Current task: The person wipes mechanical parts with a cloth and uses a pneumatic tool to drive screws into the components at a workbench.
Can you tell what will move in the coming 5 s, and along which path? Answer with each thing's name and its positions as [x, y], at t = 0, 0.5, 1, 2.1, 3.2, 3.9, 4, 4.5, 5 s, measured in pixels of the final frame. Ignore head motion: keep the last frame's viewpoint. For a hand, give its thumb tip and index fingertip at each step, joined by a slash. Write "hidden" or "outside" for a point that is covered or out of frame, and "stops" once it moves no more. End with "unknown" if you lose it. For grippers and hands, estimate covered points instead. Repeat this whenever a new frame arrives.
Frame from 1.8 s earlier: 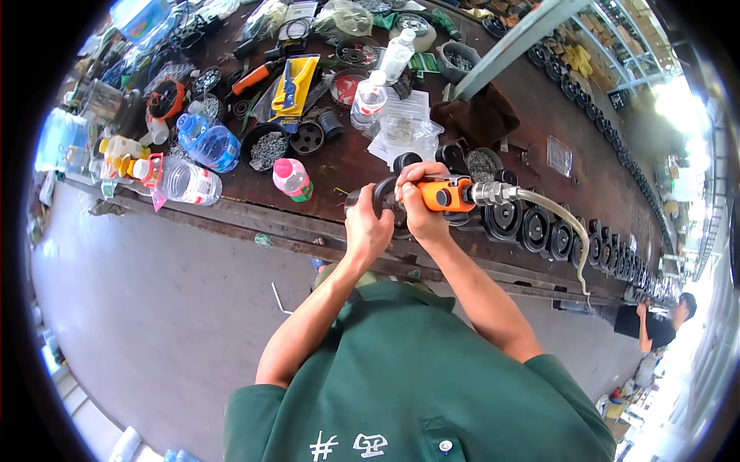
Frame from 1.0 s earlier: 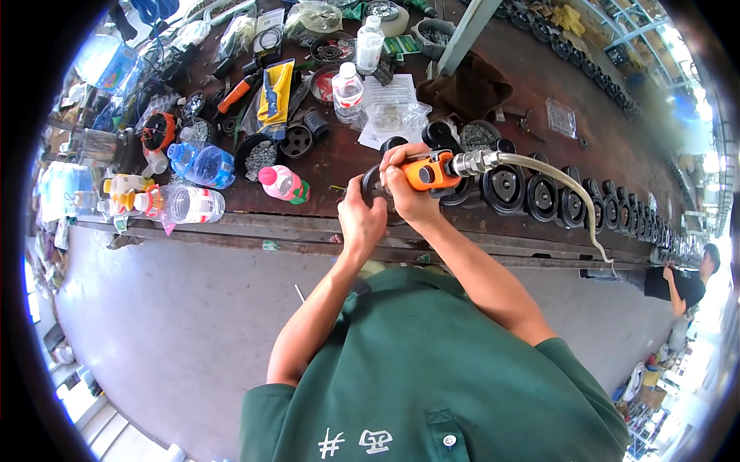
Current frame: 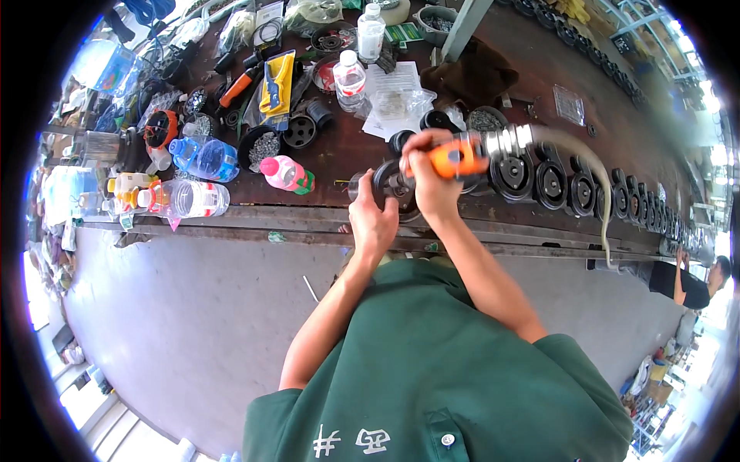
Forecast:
orange pneumatic screwdriver with air hose: [456, 158] [472, 196] [465, 193] [454, 192] [479, 194] [468, 162] [465, 162] [451, 162] [536, 168]
black round housing with arm: [398, 180] [388, 177] [385, 178] [389, 178] [384, 178] [385, 182] [385, 183] [388, 181] [366, 172]
left hand: [385, 197]/[372, 173] [375, 192]/[365, 170] [373, 192]/[363, 171] [377, 191]/[364, 172] [375, 196]/[358, 171] [385, 200]/[361, 177] [386, 200]/[361, 177] [389, 198]/[364, 175] [367, 180]/[338, 152]
right hand: [411, 151]/[416, 140] [435, 184]/[444, 173] [427, 183]/[436, 172] [413, 186]/[419, 179] [438, 181]/[449, 168] [434, 152]/[441, 139] [430, 151]/[438, 138] [411, 157]/[417, 146] [501, 148]/[513, 136]

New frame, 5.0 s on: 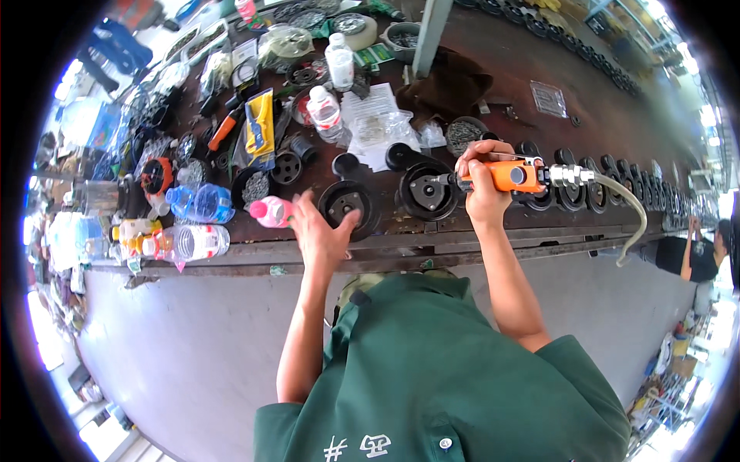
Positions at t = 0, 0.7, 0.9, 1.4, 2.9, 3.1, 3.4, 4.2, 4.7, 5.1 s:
orange pneumatic screwdriver with air hose: [509, 176] [517, 170] [509, 156] [483, 153] [472, 136] [472, 133] [469, 133] [452, 141] [476, 136] [476, 134]
left hand: [350, 211]/[318, 189] [424, 211]/[412, 180] [432, 208]/[413, 186] [432, 204]/[412, 186] [426, 207]/[413, 195] stops
right hand: [471, 162]/[480, 149] [481, 160]/[488, 148] [471, 152]/[478, 139] [448, 160]/[451, 145] [436, 144]/[440, 131] [436, 142]/[440, 130] [433, 142]/[437, 130] [420, 152]/[420, 141] [440, 142]/[443, 128] [442, 141]/[443, 127]

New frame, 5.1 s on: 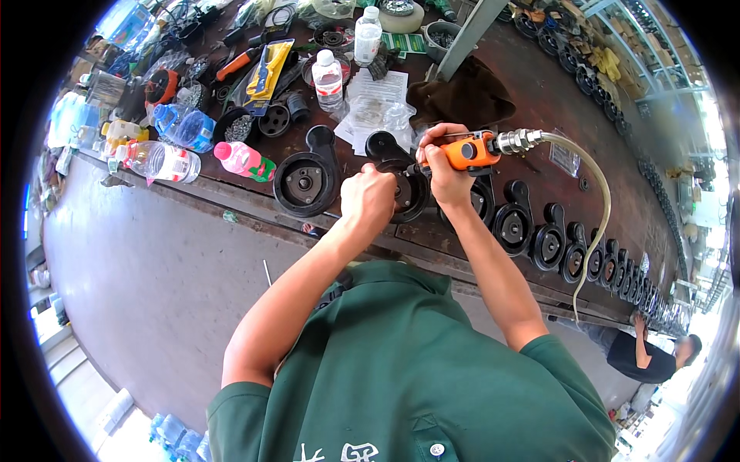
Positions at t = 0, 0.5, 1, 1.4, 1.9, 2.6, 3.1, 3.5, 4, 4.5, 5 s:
orange pneumatic screwdriver with air hose: [465, 152] [460, 153] [436, 147] [438, 150] [455, 151] [477, 179] [465, 182] [454, 187] [448, 181] [439, 176] [439, 178]
left hand: [388, 207]/[380, 194] [391, 207]/[382, 192] [392, 206]/[382, 193] [393, 205]/[381, 191] [393, 204]/[382, 189] [395, 200]/[383, 189] [393, 202]/[383, 190] [389, 192]/[387, 188] [391, 203]/[358, 184] [394, 200]/[366, 182] [394, 201]/[368, 184]
right hand: [426, 146]/[434, 132] [421, 146]/[428, 134] [399, 149]/[403, 139] [401, 149]/[403, 139] [415, 150]/[419, 137] [438, 171]/[445, 158] [423, 180]/[430, 167] [414, 183]/[420, 171] [405, 175]/[411, 160] [397, 171]/[401, 156] [398, 172]/[403, 159]

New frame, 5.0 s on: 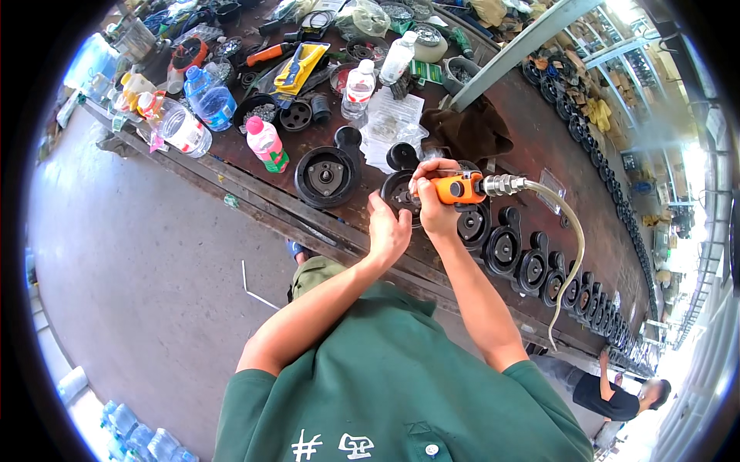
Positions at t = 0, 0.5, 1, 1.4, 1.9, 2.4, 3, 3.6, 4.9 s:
orange pneumatic screwdriver with air hose: [456, 189] [453, 186] [448, 185] [432, 185] [436, 184] [470, 181] [483, 174] [473, 170] [477, 207]
right hand: [419, 179]/[427, 168] [416, 179]/[422, 167] [410, 178]/[418, 168] [397, 183]/[402, 170] [398, 182]/[405, 173] [432, 167]/[439, 154] [452, 160]/[459, 151] [440, 161]/[447, 153] [444, 195]/[452, 184]

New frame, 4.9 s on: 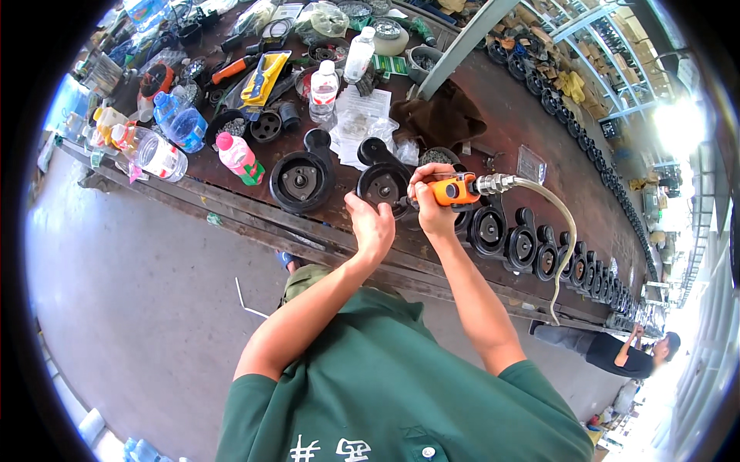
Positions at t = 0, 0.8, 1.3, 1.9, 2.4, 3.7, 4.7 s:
orange pneumatic screwdriver with air hose: [452, 191] [441, 197] [440, 202] [468, 205] [516, 235] [511, 218] [509, 188]
left hand: [380, 205]/[355, 195] [379, 206]/[357, 197] [324, 275]/[324, 275] outside [471, 261]/[470, 257] [431, 217]/[442, 198] [428, 218]/[434, 200]
right hand: [417, 183]/[424, 171] [406, 191]/[411, 182] [409, 192]/[413, 181] [438, 187]/[447, 180] [492, 215]/[503, 209] [486, 203]/[495, 194] [484, 178]/[492, 171]

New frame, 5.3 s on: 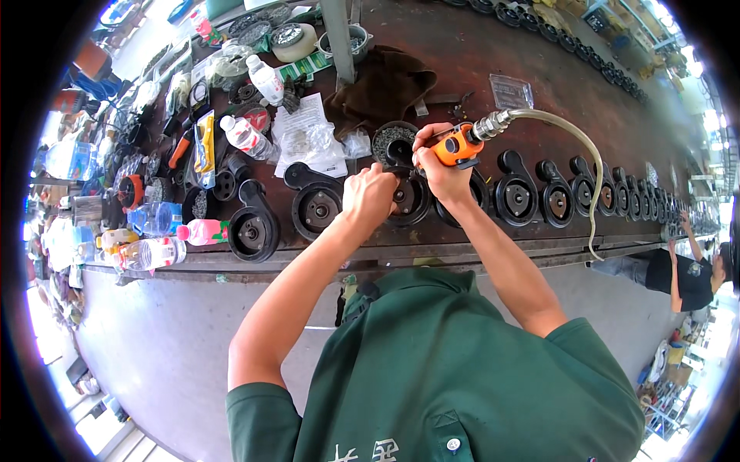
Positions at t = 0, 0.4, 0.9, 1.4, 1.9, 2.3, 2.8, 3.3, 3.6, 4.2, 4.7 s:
orange pneumatic screwdriver with air hose: [454, 146] [448, 149] [443, 150] [440, 149] [439, 146] [458, 177] [457, 178] [459, 179] [449, 186] [445, 188] [453, 169]
left hand: [393, 209]/[393, 189] [392, 208]/[393, 188] [392, 207]/[392, 188] [390, 205]/[388, 191] [391, 203]/[388, 189] [389, 198]/[387, 189] [390, 200]/[387, 190] [389, 194]/[388, 190] [389, 190]/[390, 190] [392, 190]/[394, 189] [393, 206]/[377, 190]
right hand: [418, 148]/[423, 137] [413, 153]/[417, 142] [408, 154]/[412, 147] [407, 153]/[410, 153] [406, 149]/[410, 142] [419, 180]/[424, 167] [418, 182]/[424, 169] [418, 183]/[424, 170] [411, 190]/[415, 179] [409, 193]/[412, 183] [412, 173]/[414, 159]

